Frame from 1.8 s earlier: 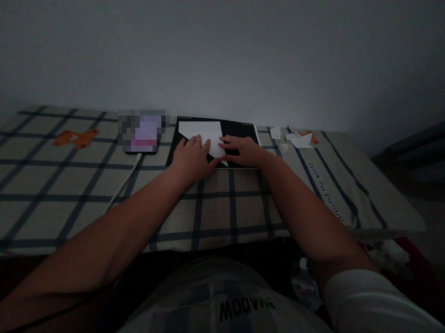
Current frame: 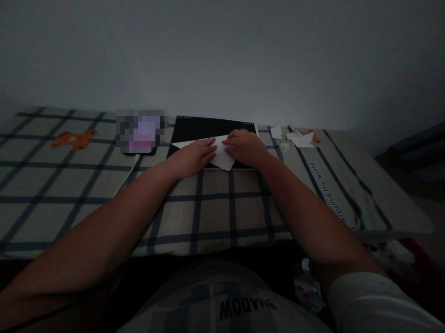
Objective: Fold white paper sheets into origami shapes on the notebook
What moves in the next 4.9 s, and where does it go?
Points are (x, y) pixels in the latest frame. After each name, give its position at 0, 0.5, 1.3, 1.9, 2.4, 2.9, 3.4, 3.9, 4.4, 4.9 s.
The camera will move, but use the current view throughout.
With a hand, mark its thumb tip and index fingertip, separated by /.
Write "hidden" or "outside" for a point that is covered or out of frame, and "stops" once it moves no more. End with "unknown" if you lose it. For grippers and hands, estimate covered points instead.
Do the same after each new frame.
white folded paper sheet: (219, 150) (218, 151) (219, 150) (219, 150) (220, 151) (219, 149) (218, 138) (224, 132) (222, 145) (220, 147)
left hand: (215, 155)/(217, 148) (214, 160)/(214, 148) (214, 160)/(215, 147) (214, 160)/(216, 147) (216, 174)/(221, 151) (217, 162)/(218, 162) (208, 137)/(209, 139) (211, 142)/(213, 127) (216, 160)/(218, 150) (214, 158)/(213, 145)
right hand: (227, 148)/(222, 144) (225, 150)/(216, 141) (227, 148)/(223, 138) (229, 148)/(223, 137) (228, 150)/(221, 142) (229, 145)/(222, 141) (225, 146)/(222, 143) (235, 136)/(230, 127) (236, 148)/(232, 138) (231, 139)/(236, 148)

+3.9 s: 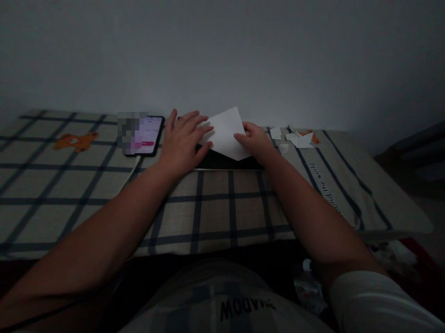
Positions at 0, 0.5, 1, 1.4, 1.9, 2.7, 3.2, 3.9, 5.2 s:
white folded paper sheet: (224, 133) (222, 146) (219, 148) (218, 149) (213, 147) (215, 149) (215, 148) (213, 141) (212, 140)
left hand: (211, 143)/(213, 128) (216, 161)/(218, 151) (214, 159)/(213, 146) (216, 164)/(213, 147) (217, 164)/(216, 152) (215, 158)/(216, 149) (216, 158)/(220, 153) stops
right hand: (235, 136)/(230, 128) (236, 149)/(232, 139) (230, 140)/(235, 149) (227, 149)/(233, 150) (221, 151)/(214, 145) (215, 161)/(216, 142) (222, 151)/(217, 138) (221, 151)/(221, 143) (230, 147)/(218, 139)

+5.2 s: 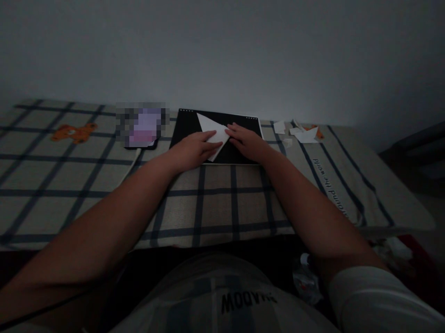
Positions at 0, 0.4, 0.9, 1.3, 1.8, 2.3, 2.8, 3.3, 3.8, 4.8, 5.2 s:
right hand: (232, 141)/(220, 132) (240, 143)/(222, 133) (242, 141)/(224, 132) (242, 141)/(227, 132) (240, 137)/(227, 136) (238, 141)/(223, 138) (218, 146)/(220, 143) (211, 156)/(219, 143) (210, 156)/(217, 141) (221, 146)/(220, 144) (215, 150)/(219, 143)

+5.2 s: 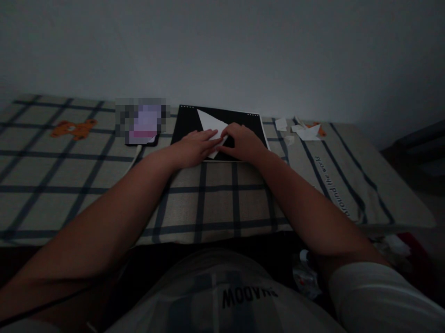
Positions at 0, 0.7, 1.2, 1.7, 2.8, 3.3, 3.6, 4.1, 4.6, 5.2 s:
right hand: (216, 147)/(220, 140) (214, 152)/(220, 140) (221, 142)/(222, 140) (226, 139)/(219, 140) (216, 146)/(216, 139) (216, 147)/(217, 132) (215, 147)/(216, 132) (223, 140)/(219, 130) (235, 129)/(232, 129) (230, 135)/(229, 137)

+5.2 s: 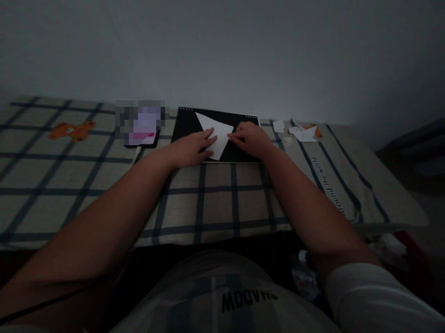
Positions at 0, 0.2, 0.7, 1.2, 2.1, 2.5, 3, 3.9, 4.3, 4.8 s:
right hand: (229, 137)/(228, 138) (229, 137)/(228, 139) (233, 132)/(232, 133) (231, 132)/(230, 134) (222, 158)/(236, 162) (221, 162)/(234, 166) (226, 146)/(239, 157) (233, 132)/(233, 136) (236, 130)/(234, 129) (225, 142)/(218, 136)

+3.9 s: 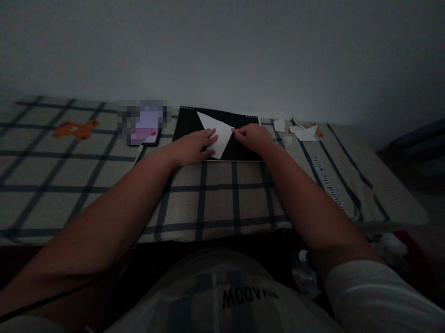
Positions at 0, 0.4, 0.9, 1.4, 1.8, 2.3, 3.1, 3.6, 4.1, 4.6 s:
right hand: (233, 131)/(234, 135) (237, 129)/(235, 128) (226, 141)/(219, 135) (226, 142)/(220, 130) (221, 144)/(219, 132) (221, 145)/(217, 134) (219, 146)/(216, 133) (220, 145)/(216, 133) (227, 140)/(223, 129) (231, 131)/(228, 126)

